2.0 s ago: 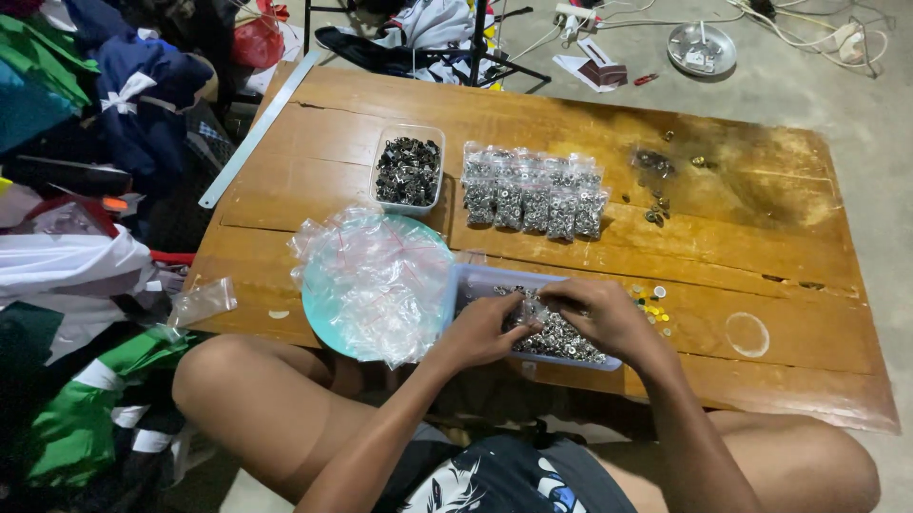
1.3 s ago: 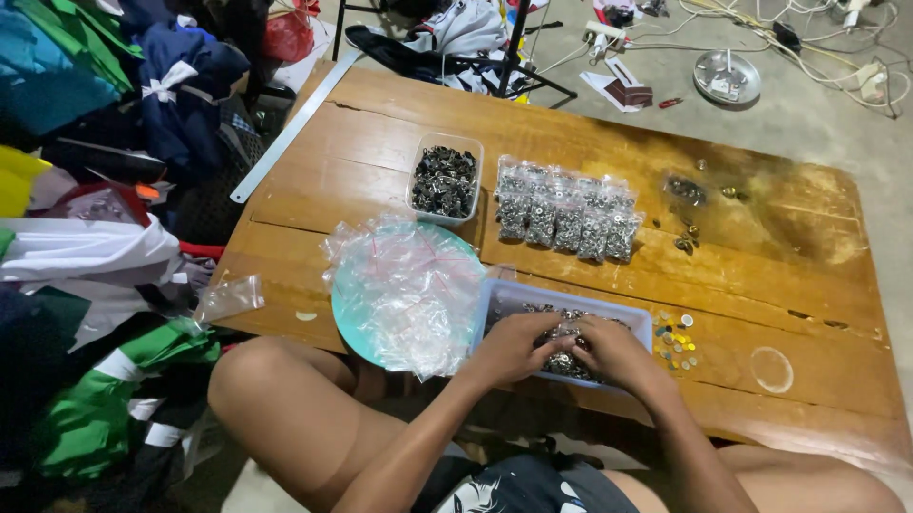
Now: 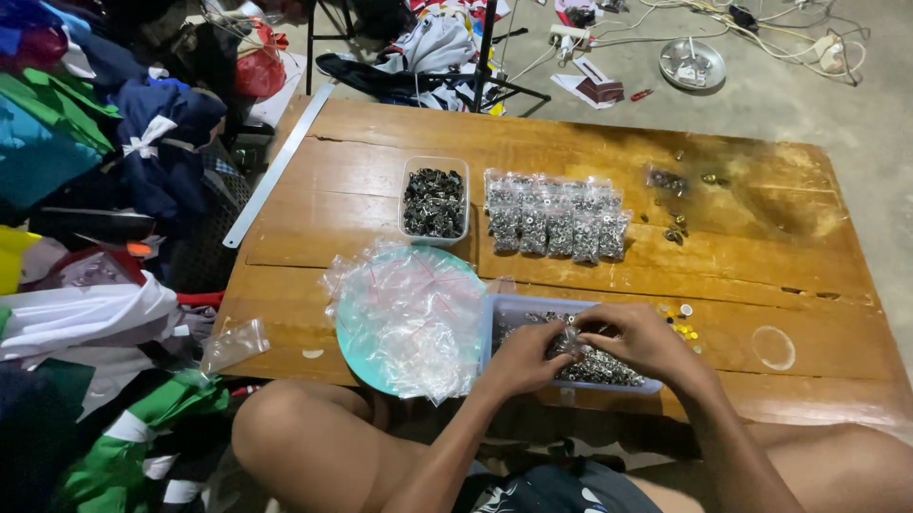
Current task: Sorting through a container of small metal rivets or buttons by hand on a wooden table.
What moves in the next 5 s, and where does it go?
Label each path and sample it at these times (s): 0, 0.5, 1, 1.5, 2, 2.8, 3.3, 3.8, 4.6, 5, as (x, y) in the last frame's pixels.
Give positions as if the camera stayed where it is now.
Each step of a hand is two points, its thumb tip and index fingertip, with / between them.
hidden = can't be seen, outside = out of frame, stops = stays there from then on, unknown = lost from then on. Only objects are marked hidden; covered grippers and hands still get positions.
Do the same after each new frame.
left hand: (573, 362)/(570, 335) (566, 353)/(565, 322) (579, 343)/(569, 310) (568, 340)/(557, 325) (580, 353)/(572, 331) (573, 359)/(573, 330) (583, 349)/(568, 317) (570, 343)/(570, 319) (575, 334)/(559, 325) (583, 351)/(568, 325)
right hand: (583, 338)/(572, 326) (607, 324)/(593, 313) (572, 357)/(566, 337) (599, 332)/(588, 318) (593, 329)/(580, 317) (583, 338)/(565, 331) (581, 347)/(574, 341) (585, 368)/(579, 359) (599, 339)/(590, 335) (594, 345)/(596, 322)

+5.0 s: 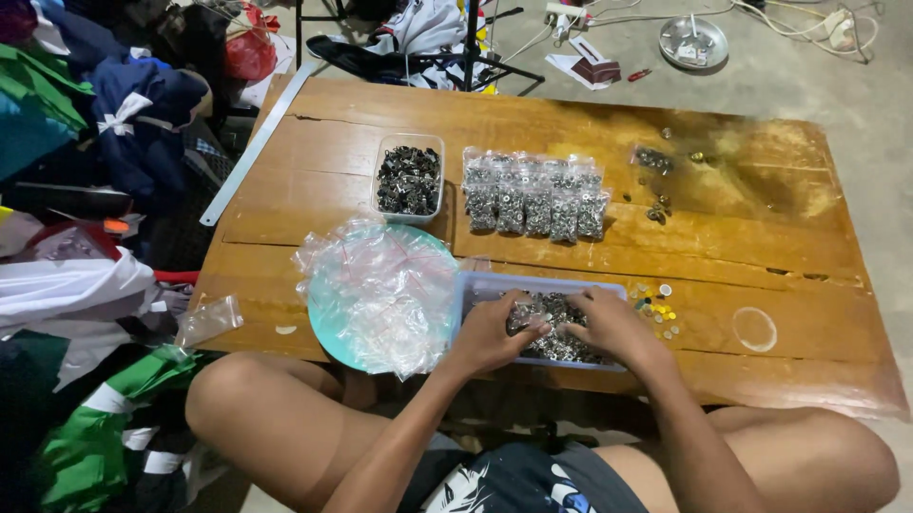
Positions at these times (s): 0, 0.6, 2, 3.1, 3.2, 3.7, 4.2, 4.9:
left hand: (546, 331)/(533, 305) (532, 314)/(531, 304) (536, 319)/(528, 297) (545, 316)/(544, 301) (551, 320)/(551, 305) (538, 328)/(537, 286) (537, 316)/(527, 301) (537, 321)/(529, 304)
right hand: (564, 326)/(568, 303) (573, 333)/(561, 324) (573, 313)/(563, 301) (586, 308)/(573, 297) (572, 316)/(566, 300) (569, 341)/(558, 330) (564, 325)/(556, 321) (565, 318)/(554, 304)

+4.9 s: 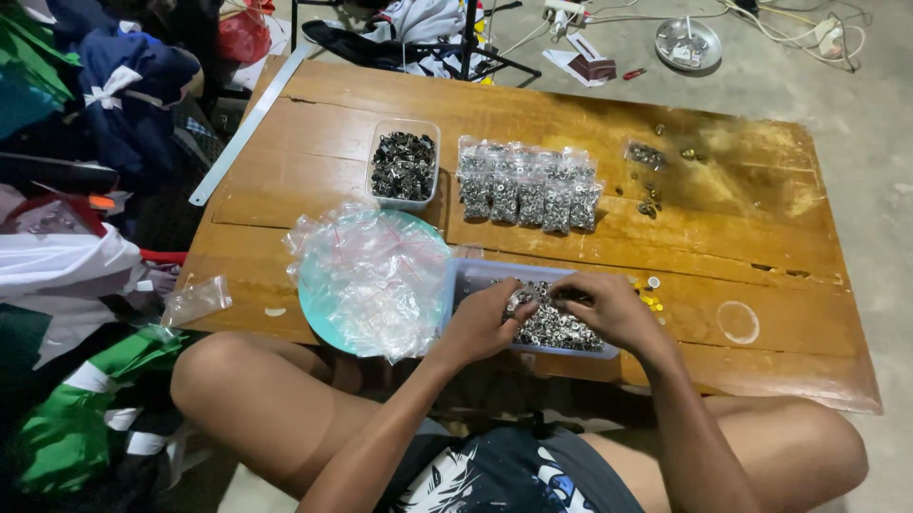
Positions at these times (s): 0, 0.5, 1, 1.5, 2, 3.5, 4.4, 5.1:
small clear zip bag of rivets: (526, 299) (528, 309) (531, 307) (522, 301) (522, 303) (584, 226) stops
left hand: (531, 310)/(524, 293) (530, 319)/(534, 294) (531, 328)/(540, 295) (531, 318)/(537, 295) (518, 319)/(537, 287) (463, 279)/(455, 269) (430, 312)/(439, 280) (426, 327)/(444, 277)
right hand: (559, 308)/(548, 294) (551, 309)/(538, 294) (556, 307)/(539, 289) (543, 311)/(533, 288) (539, 300)/(532, 290) (579, 309)/(568, 295) (558, 320)/(550, 307) (560, 316)/(549, 305)

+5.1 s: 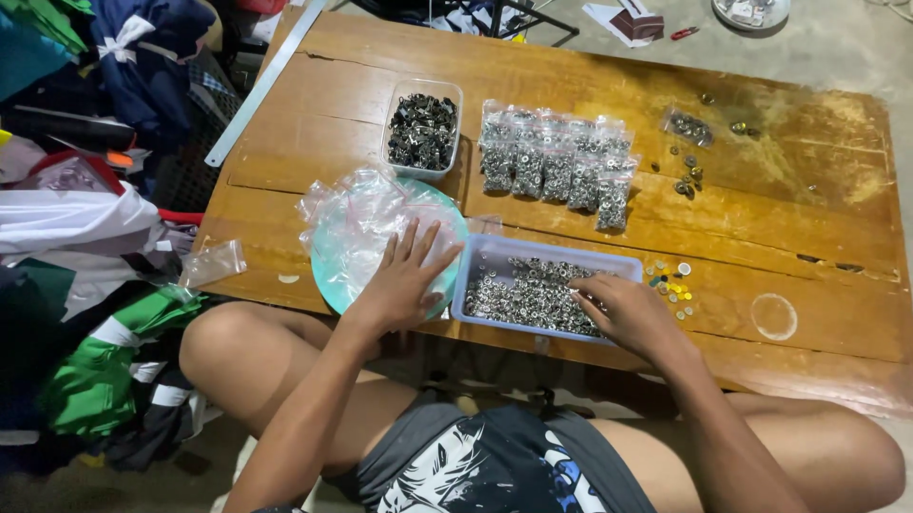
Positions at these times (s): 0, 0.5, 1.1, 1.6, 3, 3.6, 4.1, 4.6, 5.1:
small clear zip bag: hidden hidden (468, 224) hidden (550, 282) (543, 277) (548, 280) (533, 282) (538, 282)
left hand: (438, 301)/(460, 250) (435, 268)/(463, 229) (469, 228)/(470, 214) (487, 213)/(486, 210) (555, 295)/(555, 282) (536, 299)/(540, 293) (541, 305)/(544, 292) (531, 291)/(524, 289) (532, 292)/(525, 292)
right hand: (579, 299)/(569, 286) (580, 296)/(569, 284) (578, 298)/(568, 285) (580, 294)/(570, 284) (555, 291)/(547, 285) (537, 307)/(542, 301) (549, 297)/(544, 297) (536, 285)/(543, 291) (540, 285)/(555, 291)

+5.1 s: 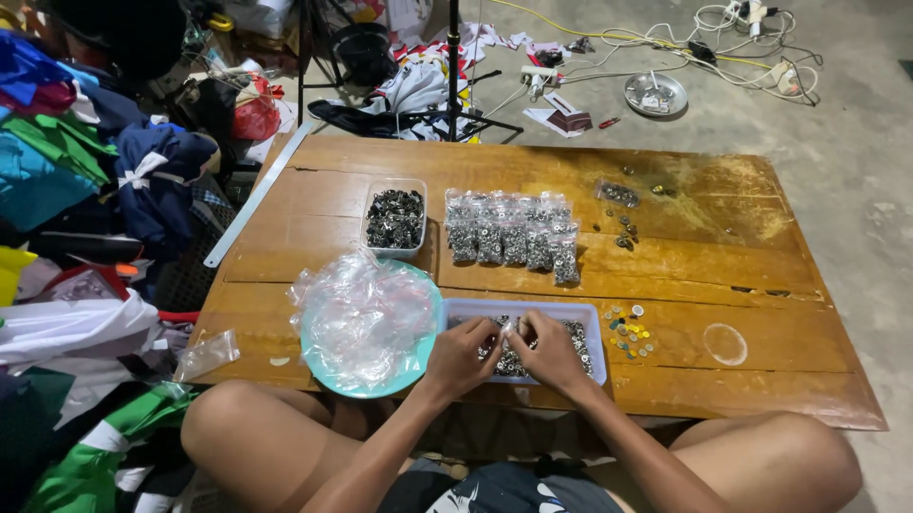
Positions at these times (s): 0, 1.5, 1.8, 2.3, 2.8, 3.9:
left hand: (502, 340)/(495, 340) (516, 362)/(526, 331) (509, 360)/(516, 326) (506, 354)/(513, 315) (506, 353)/(513, 320) (514, 359)/(514, 323)
right hand: (509, 334)/(523, 339) (515, 352)/(513, 342) (515, 340)/(506, 334) (527, 352)/(522, 332) (537, 346)/(526, 343) (526, 334)/(519, 323)

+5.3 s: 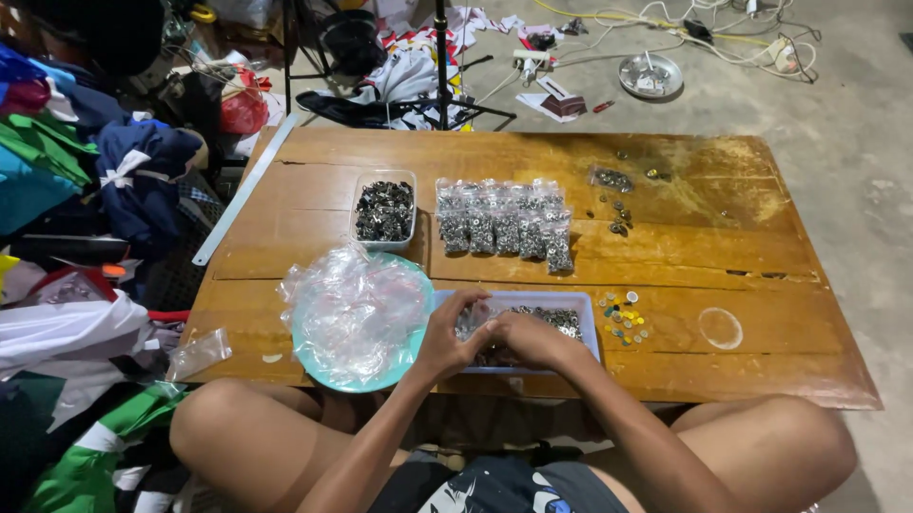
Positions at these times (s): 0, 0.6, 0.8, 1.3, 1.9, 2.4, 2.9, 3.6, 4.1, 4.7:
small clear zip bag: (472, 321) (492, 329) (494, 331) (494, 332) (497, 326) (500, 328) (500, 333) (502, 334) (504, 335) (496, 325)
left hand: (499, 324)/(490, 294) (503, 345)/(503, 308) (500, 346)/(502, 310) (508, 344)/(503, 310) (511, 341)/(504, 308) (511, 345)/(506, 312) (517, 348)/(507, 313) (520, 351)/(508, 315) (519, 350)/(509, 316) (515, 341)/(506, 306)
right hand: (497, 356)/(492, 340) (534, 339)/(521, 338) (537, 339)/(529, 337) (533, 352)/(532, 354) (534, 347)/(518, 339) (529, 343)/(521, 335) (522, 333)/(516, 323) (522, 333)/(515, 319) (525, 333)/(517, 319) (531, 322)/(529, 316)

